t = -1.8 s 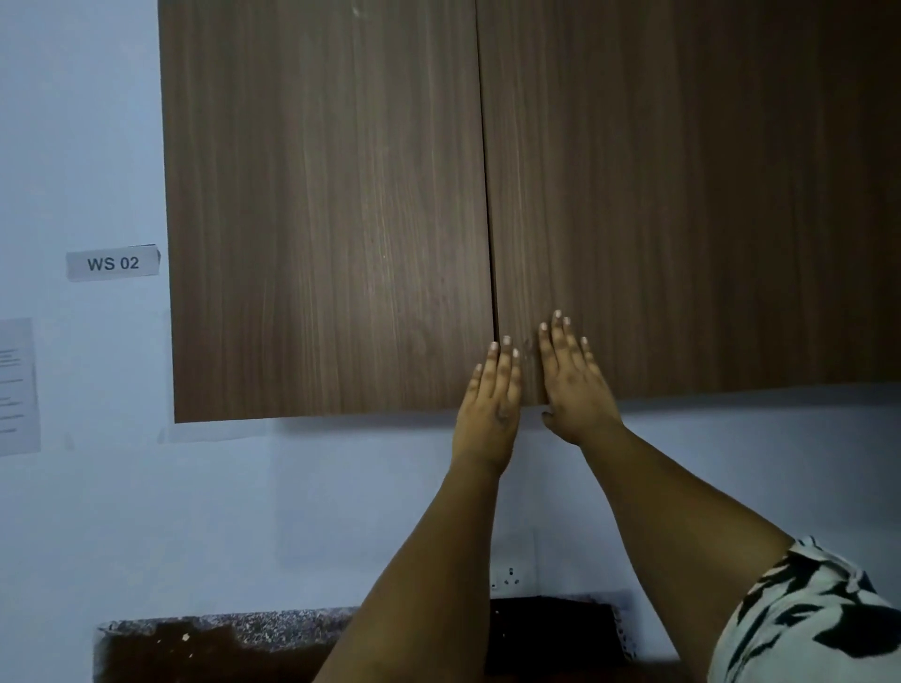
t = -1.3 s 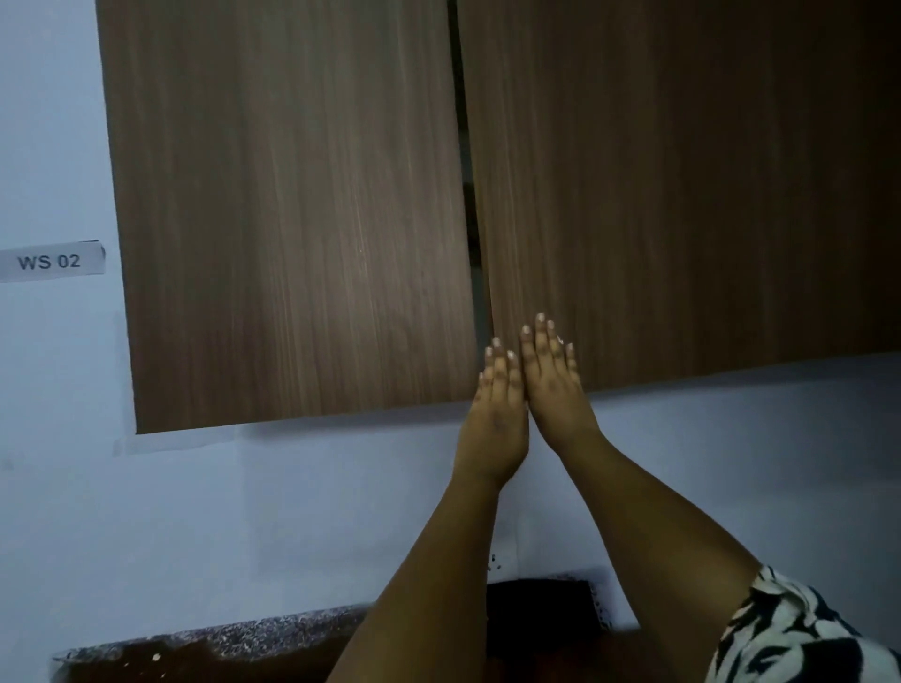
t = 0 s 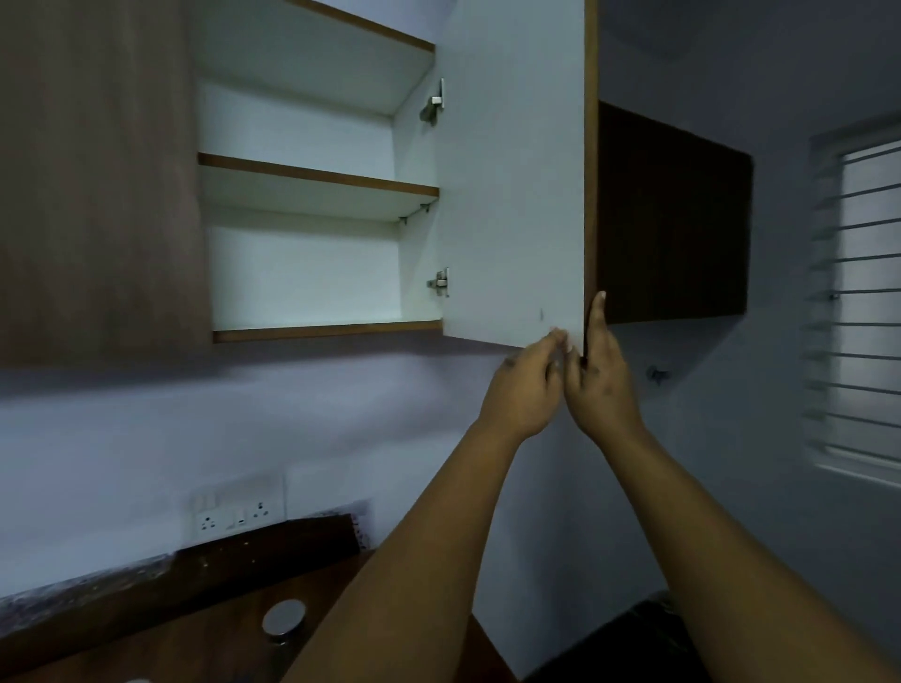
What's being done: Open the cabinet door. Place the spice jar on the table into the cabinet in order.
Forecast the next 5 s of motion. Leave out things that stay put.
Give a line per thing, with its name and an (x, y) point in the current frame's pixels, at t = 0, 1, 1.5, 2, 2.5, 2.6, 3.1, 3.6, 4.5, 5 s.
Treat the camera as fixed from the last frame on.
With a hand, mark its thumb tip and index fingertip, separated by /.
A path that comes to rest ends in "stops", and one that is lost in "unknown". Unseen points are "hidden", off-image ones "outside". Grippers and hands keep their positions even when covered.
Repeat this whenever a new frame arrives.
wooden cabinet door, right-hinged: (514, 162) (524, 194) (524, 194) (524, 194) (524, 194) (524, 194) (524, 194) (524, 194) (524, 194) hidden
wooden cabinet door, left-hinged: (96, 176) (96, 176) (96, 176) outside outside outside outside hidden outside outside
left hand: (555, 358)/(561, 328) (404, 342)/(397, 314) (170, 362)/(152, 296) (176, 347)/(171, 296) (145, 364)/(124, 294) (113, 371)/(88, 293) outside unknown
right hand: (569, 340)/(603, 290) (432, 322)/(463, 273) (193, 317)/(229, 268) (189, 286)/(206, 280) (148, 280)/(176, 277) (117, 277)/(154, 274) outside unknown

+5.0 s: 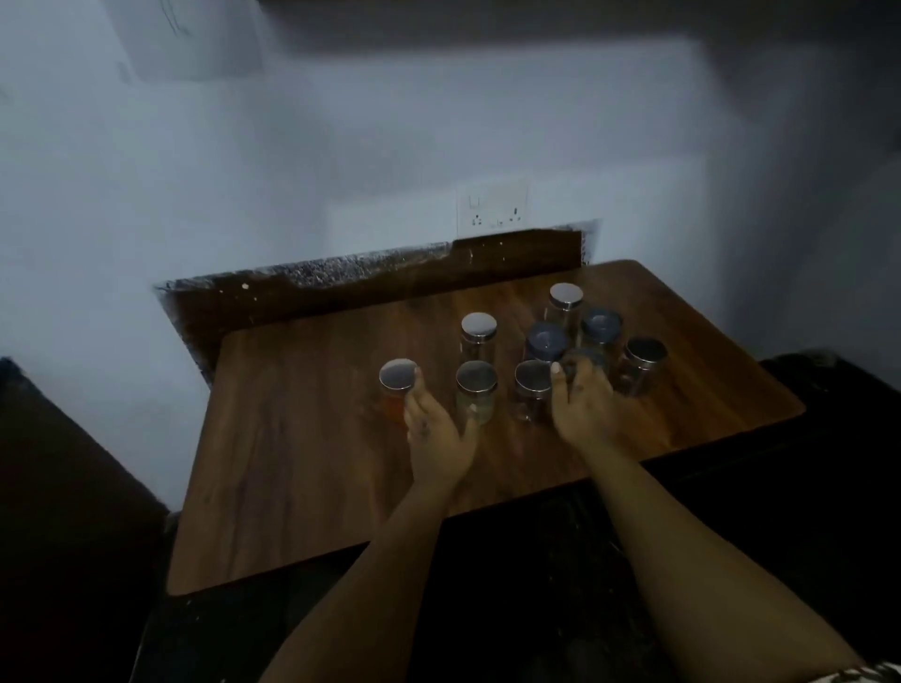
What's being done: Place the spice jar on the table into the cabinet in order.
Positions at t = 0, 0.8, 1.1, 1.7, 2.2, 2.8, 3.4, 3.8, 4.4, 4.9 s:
glass jar of green fennel seeds: (476, 390) (471, 391) (468, 338) (452, 257) (448, 243) (450, 235) (440, 215) (420, 167) outside outside
left hand: (474, 404)/(418, 372) (448, 374)/(417, 343) (460, 323)/(433, 303) (468, 276)/(434, 265) (430, 239)/(450, 250) (465, 252)/(444, 238) (430, 233)/(423, 219) (415, 189)/(401, 166) outside outside
right hand: (557, 364)/(568, 366) (465, 400)/(456, 363) (453, 318)/(461, 300) (433, 230)/(450, 234) (437, 196)/(446, 211) (442, 196)/(444, 215) (459, 170)/(439, 196) (437, 120)/(408, 149) outside outside

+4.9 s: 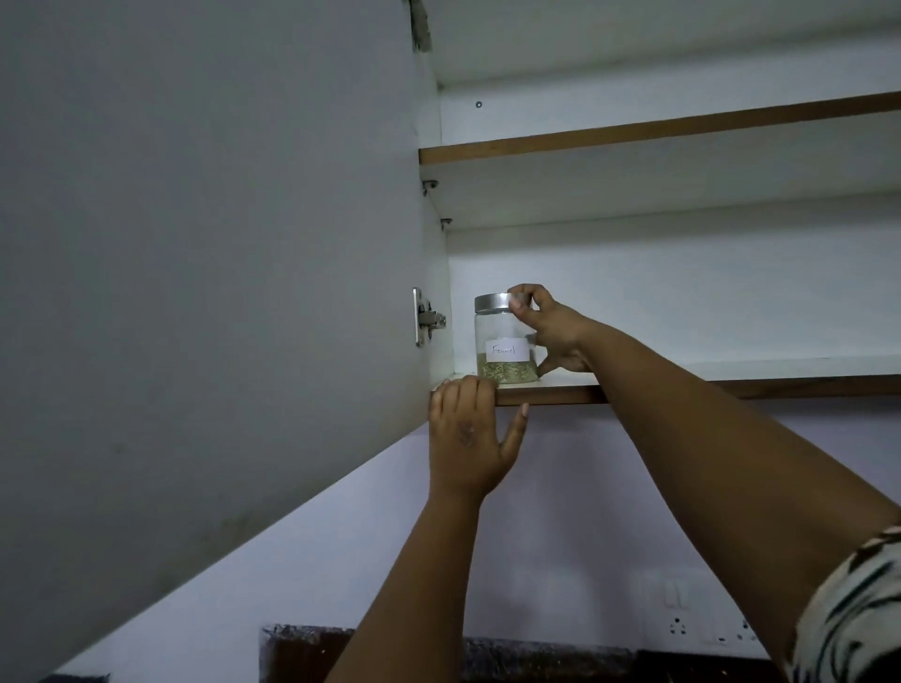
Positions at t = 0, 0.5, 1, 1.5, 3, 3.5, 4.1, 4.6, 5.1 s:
glass jar of green fennel seeds: (504, 339) (473, 342) (466, 342) (465, 341) hidden hidden hidden hidden hidden
left hand: (515, 401)/(491, 398) (513, 403)/(487, 394) (513, 402)/(486, 393) (514, 402)/(488, 391) outside outside outside outside outside
right hand: (507, 298)/(504, 301) (479, 303)/(480, 305) (473, 306)/(477, 294) (472, 305)/(476, 289) outside outside outside outside outside

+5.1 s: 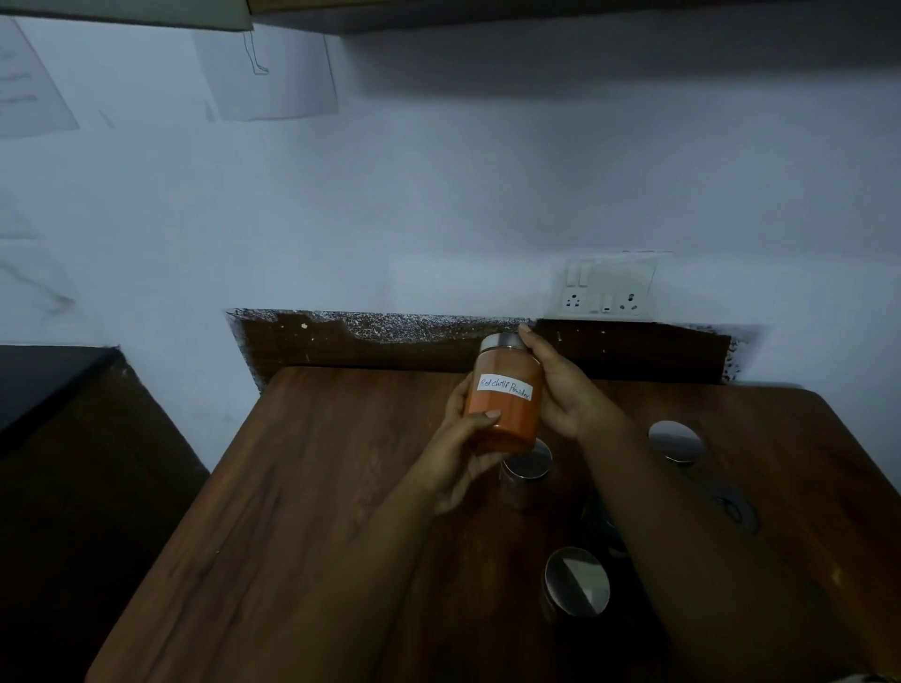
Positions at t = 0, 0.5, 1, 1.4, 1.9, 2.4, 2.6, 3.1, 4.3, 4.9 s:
glass jar of red chilli powder: (504, 393) (505, 366) (501, 331) (502, 197) outside outside outside outside stops
left hand: (503, 416)/(490, 379) (505, 401)/(478, 353) (494, 375)/(473, 320) (503, 244)/(456, 178) outside outside outside outside outside outside
right hand: (519, 328)/(488, 350) (530, 336)/(513, 324) (529, 301)/(511, 286) (547, 149)/(532, 125) outside outside outside outside outside outside

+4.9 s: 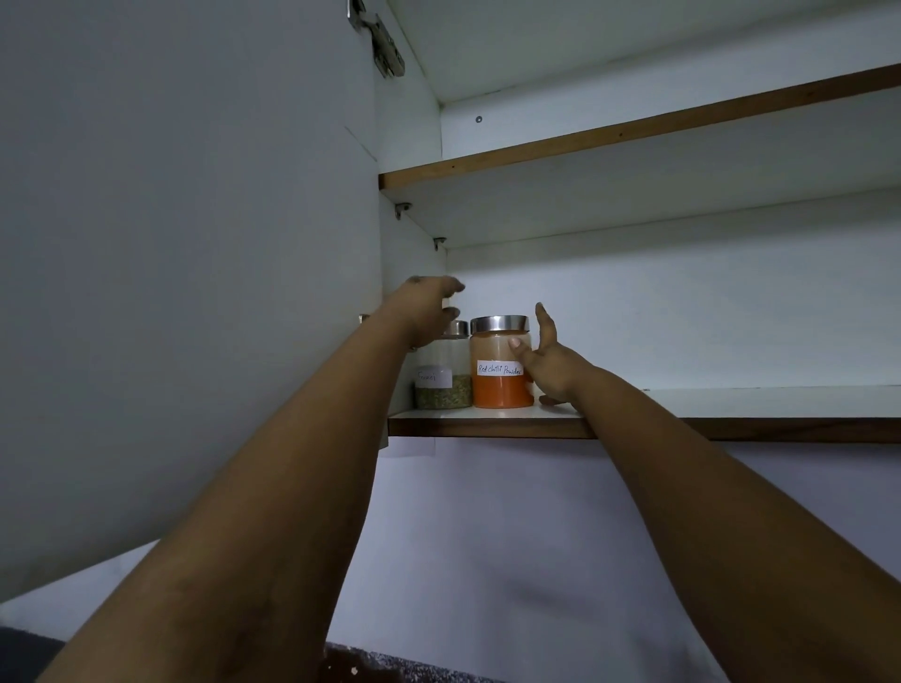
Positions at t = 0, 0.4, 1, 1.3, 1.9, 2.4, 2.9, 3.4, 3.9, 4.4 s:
left hand: (453, 307)/(458, 279) (474, 346)/(483, 311) (553, 597)/(509, 531) outside outside outside outside outside outside outside
right hand: (509, 340)/(536, 304) (527, 353)/(555, 320) (606, 570)/(618, 500) outside outside outside outside outside outside outside

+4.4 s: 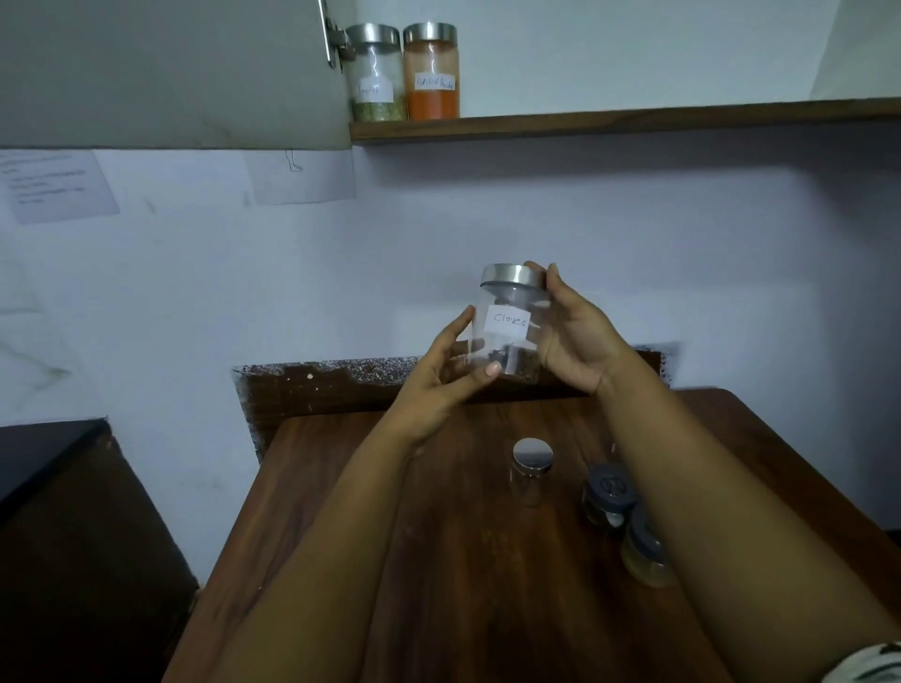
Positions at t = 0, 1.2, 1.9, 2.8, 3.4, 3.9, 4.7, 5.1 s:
glass jar of cloves: (510, 323) (527, 62) (490, 78) (487, 80) (488, 79) (491, 74) (491, 74) hidden
left hand: (497, 370)/(476, 310) (495, 105)/(475, 119) (475, 117)/(463, 131) (477, 119)/(464, 131) (475, 119)/(464, 131) (476, 121)/(464, 130) (527, 392)/(505, 366) (543, 508)/(521, 496)
right hand: (543, 270)/(513, 279) (538, 5)/(525, 15) (504, 33)/(494, 23) (505, 43)/(507, 49) (499, 40)/(511, 40) (509, 52)/(533, 50) (577, 359)/(597, 309) (598, 490)/(606, 438)

